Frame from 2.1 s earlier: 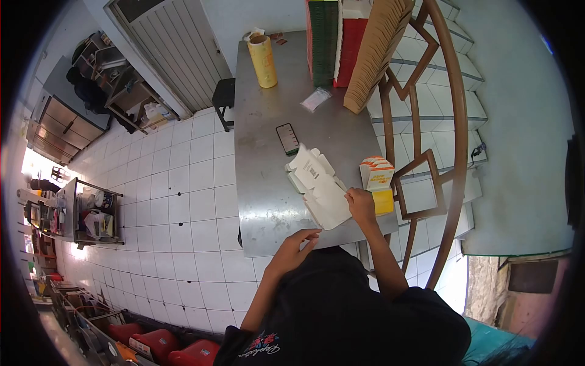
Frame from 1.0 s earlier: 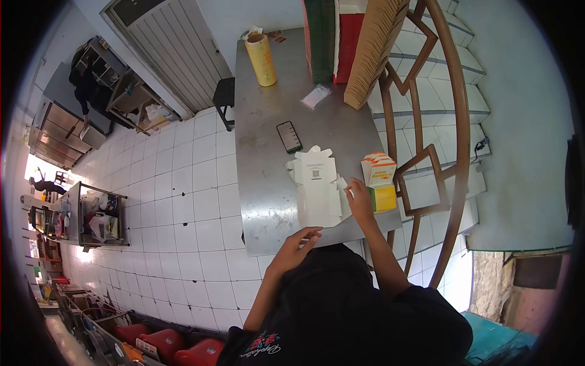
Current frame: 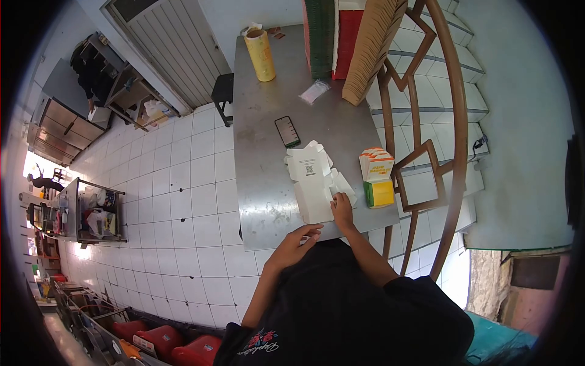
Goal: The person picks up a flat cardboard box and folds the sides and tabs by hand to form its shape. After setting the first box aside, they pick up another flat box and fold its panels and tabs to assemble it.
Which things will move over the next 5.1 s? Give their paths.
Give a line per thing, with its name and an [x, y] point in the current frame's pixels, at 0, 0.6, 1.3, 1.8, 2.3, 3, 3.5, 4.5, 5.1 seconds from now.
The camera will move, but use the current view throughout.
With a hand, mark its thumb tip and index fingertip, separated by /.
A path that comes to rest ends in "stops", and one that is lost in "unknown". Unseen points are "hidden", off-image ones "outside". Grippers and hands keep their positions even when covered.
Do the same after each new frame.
printed cardboard food box: [313, 184] [279, 168] [269, 150] [245, 197] [245, 193] [249, 183] [251, 182] [254, 205] [269, 213]
left hand: [317, 235]/[321, 224] [305, 218]/[302, 201] [305, 220]/[290, 193] [293, 214]/[290, 211] [299, 219]/[296, 215] [298, 218]/[297, 212] [294, 216]/[292, 212] [269, 206]/[281, 204] [266, 206]/[279, 207]
right hand: [330, 199]/[334, 195] [311, 213]/[313, 209] [301, 211]/[300, 210] [303, 216]/[300, 211] [304, 220]/[304, 215] [303, 217]/[306, 215] [297, 221]/[295, 217] [296, 216]/[298, 210] [312, 206]/[308, 202]

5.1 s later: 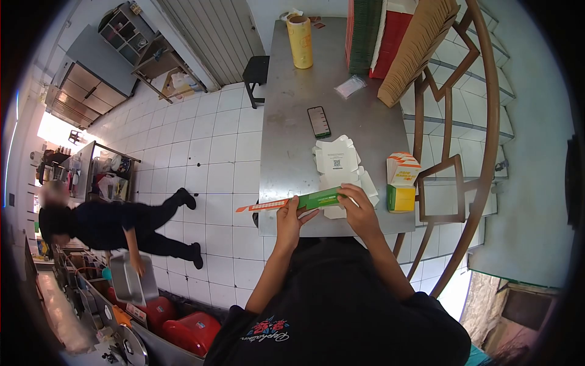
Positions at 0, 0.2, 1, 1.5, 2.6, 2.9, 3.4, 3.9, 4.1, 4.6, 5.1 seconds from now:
printed cardboard food box: [297, 201] [298, 193] [283, 219] [293, 233] [312, 208] [315, 207] [316, 217] [315, 216] [313, 206] [311, 201] [306, 203]
left hand: [293, 193]/[306, 197] [305, 196]/[308, 190] [320, 206]/[311, 193] [316, 232]/[308, 212] [306, 202]/[311, 197] [302, 200]/[306, 203] [299, 197]/[307, 200] [312, 202]/[310, 199] [319, 204]/[314, 199] [321, 207]/[317, 201] [318, 210]/[318, 203]
right hand: [340, 201]/[338, 196] [333, 207]/[332, 200] [326, 201]/[328, 200] [324, 212]/[327, 208] [331, 211]/[324, 205] [326, 207]/[324, 204] [327, 202]/[328, 199] [328, 199]/[331, 199] [325, 205]/[328, 202] [329, 207]/[330, 202] [326, 216]/[327, 210]

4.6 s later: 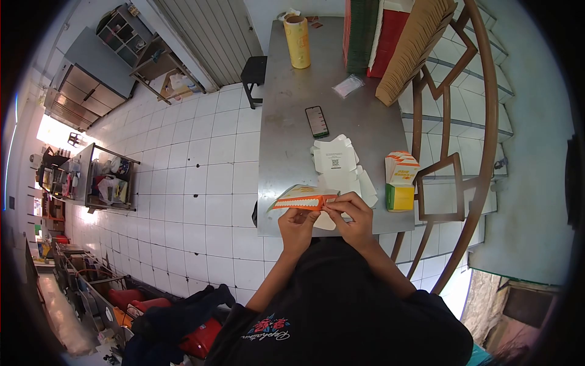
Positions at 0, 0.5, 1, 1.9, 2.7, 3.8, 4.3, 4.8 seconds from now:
printed cardboard food box: [309, 201] [303, 204] [293, 209] [304, 217] [288, 187] [286, 201] [282, 211] [288, 168]
left hand: [318, 207]/[314, 201] [315, 210]/[315, 203] [319, 211]/[316, 202] [307, 216]/[302, 204] [317, 220]/[323, 217] [307, 198]/[313, 191] [323, 206]/[322, 202] [325, 208]/[318, 197]
right hand: [327, 207]/[327, 202] [324, 216]/[324, 210] [327, 213]/[330, 210] [310, 229]/[311, 221] [323, 214]/[323, 194] [320, 210]/[321, 199] [322, 205]/[324, 198] [330, 194]/[332, 190]

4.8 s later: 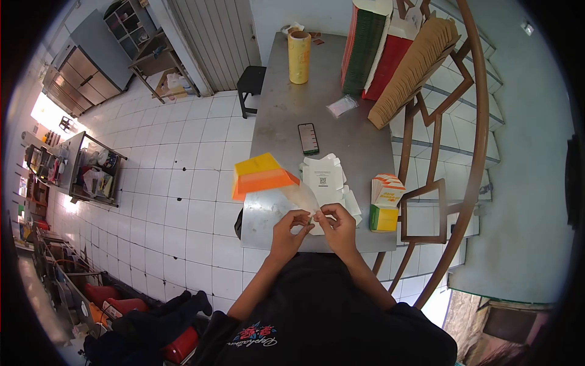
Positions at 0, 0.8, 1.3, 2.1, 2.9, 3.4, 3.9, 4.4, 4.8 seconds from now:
printed cardboard food box: [279, 183] [291, 171] [284, 178] [267, 198] [258, 206] [280, 189] [314, 187] [290, 218] [292, 198]
left hand: [312, 225]/[306, 213] [315, 226]/[308, 214] [308, 222]/[305, 220] [307, 225]/[307, 223] [298, 219]/[295, 217] [304, 218]/[301, 213] [310, 227]/[309, 221] [308, 220]/[305, 214] [305, 219]/[303, 214]
right hand: [318, 212]/[320, 208] [324, 211]/[325, 210] [321, 228]/[322, 223] [315, 226]/[315, 223] [305, 227]/[305, 223] [307, 230]/[310, 221] [327, 208]/[332, 202] [316, 220]/[317, 215] [316, 220]/[319, 215]

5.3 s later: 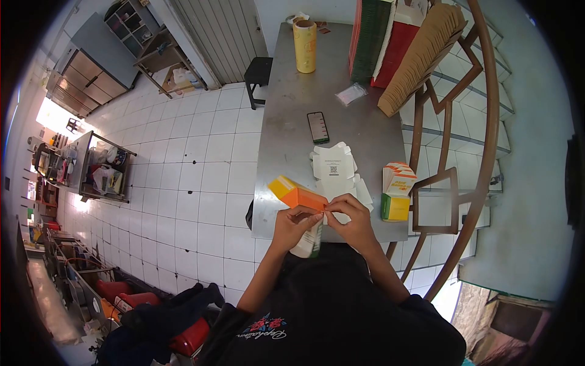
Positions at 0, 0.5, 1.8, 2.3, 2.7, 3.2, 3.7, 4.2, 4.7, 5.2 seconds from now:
printed cardboard food box: [302, 203] [303, 202] [309, 211] [309, 209] [312, 221] [317, 232] [304, 215] [315, 219] [334, 219] [313, 240]
left hand: [319, 215]/[318, 209] [317, 218]/[315, 209] [316, 220]/[316, 200] [310, 223]/[314, 206] [309, 210]/[305, 204] [319, 214]/[314, 206] [312, 216]/[310, 209] [316, 221]/[317, 208] [311, 224]/[316, 230] [291, 196]/[289, 193]
right hand: [327, 213]/[329, 207] [324, 220]/[323, 214] [330, 214]/[322, 199] [323, 221]/[322, 216] [325, 213]/[324, 207] [325, 214]/[324, 208] [322, 221]/[319, 215] [315, 226]/[331, 224] [356, 187]/[345, 182] [320, 214]/[329, 217]

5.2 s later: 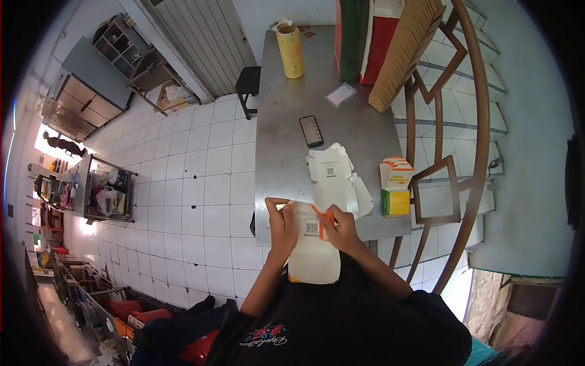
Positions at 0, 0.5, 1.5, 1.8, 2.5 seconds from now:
printed cardboard food box: [313, 242] [315, 244] [320, 210] [319, 209] [322, 214]
left hand: [287, 201]/[285, 198] [294, 193]/[295, 209] [315, 211]/[299, 183] [322, 218]/[324, 193] [302, 198]/[306, 193]
right hand: [317, 216]/[327, 218] [324, 208]/[330, 214] [325, 217]/[330, 188] [327, 216]/[328, 192] [349, 210]/[353, 182]

